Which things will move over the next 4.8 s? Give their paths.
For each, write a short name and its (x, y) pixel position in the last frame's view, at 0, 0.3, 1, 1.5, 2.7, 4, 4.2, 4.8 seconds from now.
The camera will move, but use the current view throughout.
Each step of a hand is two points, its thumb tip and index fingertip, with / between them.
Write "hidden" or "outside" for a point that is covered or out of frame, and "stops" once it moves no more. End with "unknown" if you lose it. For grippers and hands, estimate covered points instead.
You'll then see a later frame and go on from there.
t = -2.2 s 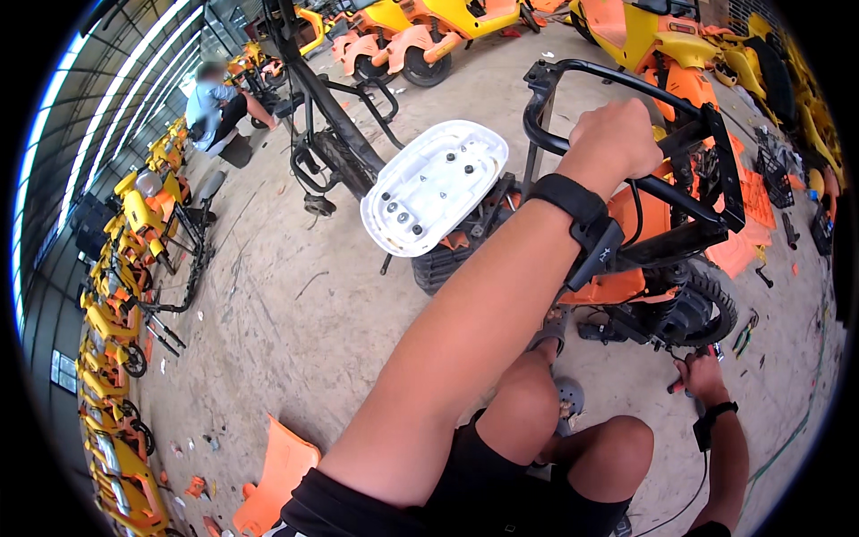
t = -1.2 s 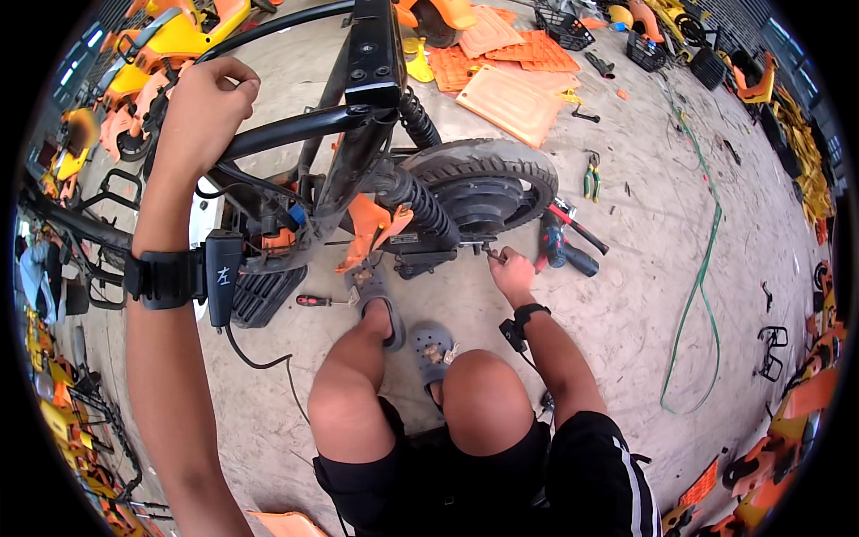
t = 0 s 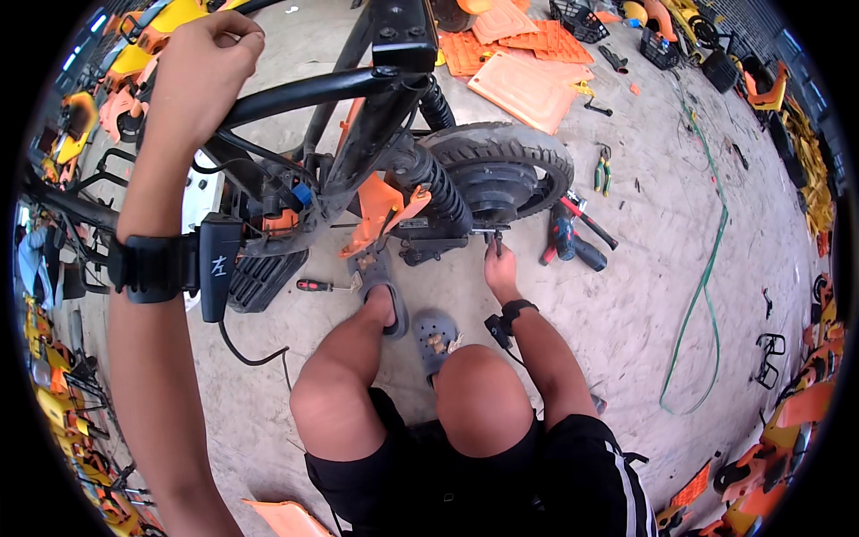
small metal wrench: (498, 246) (511, 275) (517, 231) (515, 235) (518, 235) (526, 237) stops
left hand: (257, 35)/(249, 38) (261, 43)/(256, 46) (258, 45)/(263, 43) (259, 49)/(265, 42) (270, 50)/(272, 48) (263, 47)/(268, 39) (264, 37)/(259, 35) (260, 48)/(264, 48)
right hand: (489, 244)/(487, 255) (506, 276)/(512, 284) (516, 241)/(534, 238) (527, 237)/(539, 235) (528, 242)/(539, 242) (530, 241)/(546, 236) (525, 242)/(544, 242) (525, 241)/(533, 234)

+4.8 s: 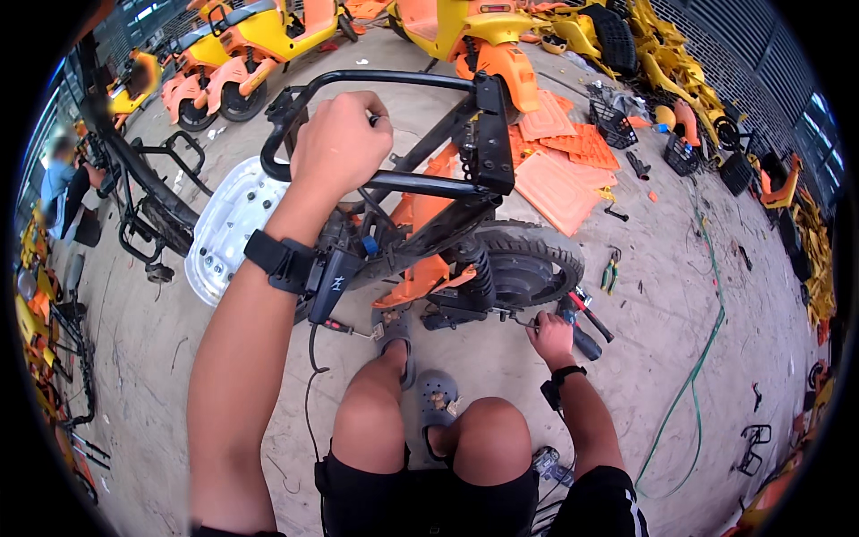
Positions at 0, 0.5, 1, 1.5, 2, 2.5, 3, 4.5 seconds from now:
small metal wrench: (530, 325) (510, 331) (520, 323) (502, 366) (531, 352) (528, 325) (526, 324) (510, 330)
left hand: (378, 123)/(376, 122) (375, 125)/(365, 129) (382, 126)/(381, 125) (386, 124)/(384, 126) (376, 115)/(366, 111) (374, 125)/(376, 117) (373, 126)/(375, 117) (352, 116)/(347, 117)
right hand: (532, 325)/(540, 320) (520, 326)/(521, 333) (519, 321)/(520, 327) (488, 364)/(487, 373) (537, 355)/(536, 361) (531, 330)/(541, 331) (528, 330)/(539, 329) (514, 331)/(516, 333)

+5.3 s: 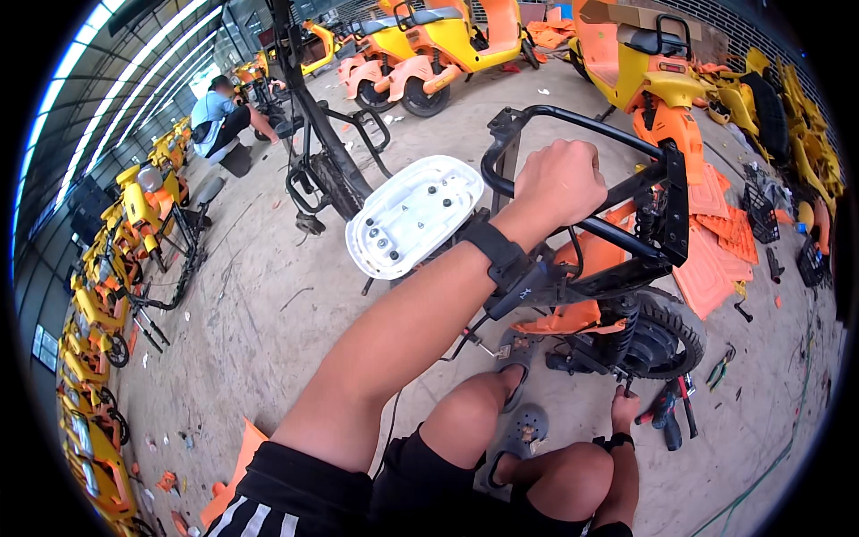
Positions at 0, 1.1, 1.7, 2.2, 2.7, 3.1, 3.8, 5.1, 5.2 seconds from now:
small metal wrench: (627, 388) (593, 414) (598, 396) (588, 378) (590, 376) (588, 377) (579, 379) (586, 370) (586, 369)
left hand: (591, 174)/(587, 174) (592, 162)/(587, 154) (595, 160)/(590, 155) (598, 165)/(597, 158) (599, 167)/(592, 163) (596, 183)/(591, 173) (597, 191)/(587, 189) (600, 176)/(594, 163) (595, 176)/(592, 166)
right hand: (622, 386)/(619, 399) (600, 410)/(602, 421) (596, 403)/(598, 402) (590, 380)/(593, 381) (589, 378)/(599, 382) (589, 380)/(597, 386) (580, 381)/(579, 380) (587, 375)/(597, 379) (586, 374)/(598, 378)

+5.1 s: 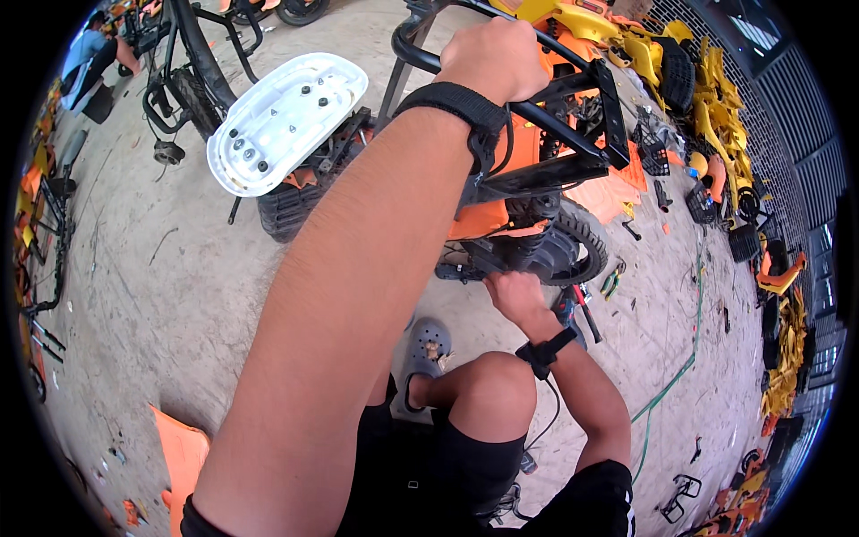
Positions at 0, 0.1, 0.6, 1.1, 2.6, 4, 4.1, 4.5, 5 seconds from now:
small metal wrench: (486, 278) (485, 277) (486, 278) (484, 280) (461, 292) (492, 282) (493, 283) (477, 289) (466, 282)
left hand: (523, 71)/(514, 58) (519, 68)/(512, 60) (546, 68)/(509, 54) (528, 66)/(518, 64) (523, 59)/(515, 61) (519, 82)/(509, 80) (518, 83)/(507, 81) (514, 76)/(506, 77) (513, 70)/(504, 72)
right hand: (487, 283)/(498, 286) (486, 282)/(499, 286) (486, 284)/(499, 288) (483, 283)/(494, 287) (464, 302)/(468, 299) (488, 294)/(499, 291) (490, 292)/(502, 290) (475, 290)/(481, 294) (463, 278)/(462, 289)

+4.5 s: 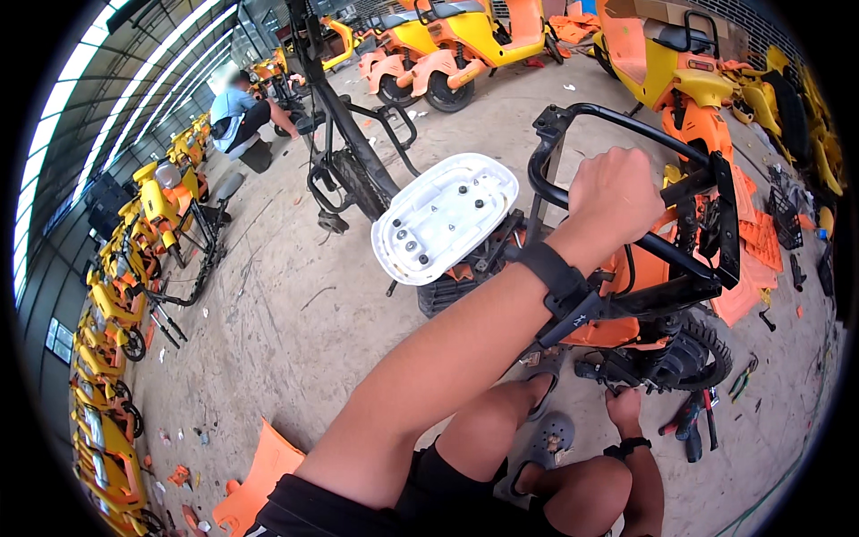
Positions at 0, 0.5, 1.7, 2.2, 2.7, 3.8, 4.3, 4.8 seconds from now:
left hand: (641, 192)/(636, 192) (640, 186)/(633, 186) (644, 177)/(634, 171) (644, 175)/(635, 170) (646, 172)/(638, 167) (642, 159)/(628, 149) (649, 163)/(637, 155) (644, 162)/(635, 158)
right hand: (608, 391)/(613, 395) (600, 377)/(597, 388) (611, 390)/(622, 396) (612, 391)/(624, 395) (613, 392)/(622, 398) (596, 393)/(597, 396) (608, 409)/(612, 405) (613, 387)/(621, 393)

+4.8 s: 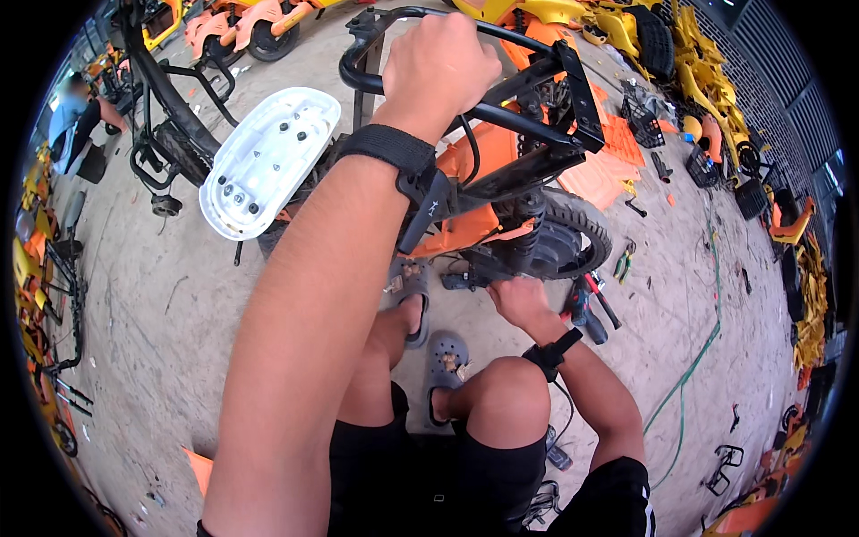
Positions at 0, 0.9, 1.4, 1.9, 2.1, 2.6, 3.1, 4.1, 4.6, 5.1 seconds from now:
small metal wrench: (487, 286) (491, 292) (468, 295) (466, 299) (455, 329) (492, 299) (493, 291) (493, 288) (480, 293) (467, 295)
left hand: (475, 49)/(465, 49) (473, 53)/(454, 46) (453, 52)/(448, 57) (467, 53)/(448, 53) (471, 57)/(451, 53) (481, 58)/(463, 52) (483, 59)/(465, 51) (492, 56)/(472, 55) (451, 46)/(440, 48) (444, 46)/(435, 51)
right hand: (490, 291)/(501, 294) (490, 299)/(503, 300) (463, 284)/(463, 297) (462, 295)/(462, 307) (462, 322)/(467, 327) (498, 303)/(507, 309) (495, 293)/(504, 299) (495, 293)/(510, 296) (480, 295)/(491, 300) (466, 298)/(472, 300)

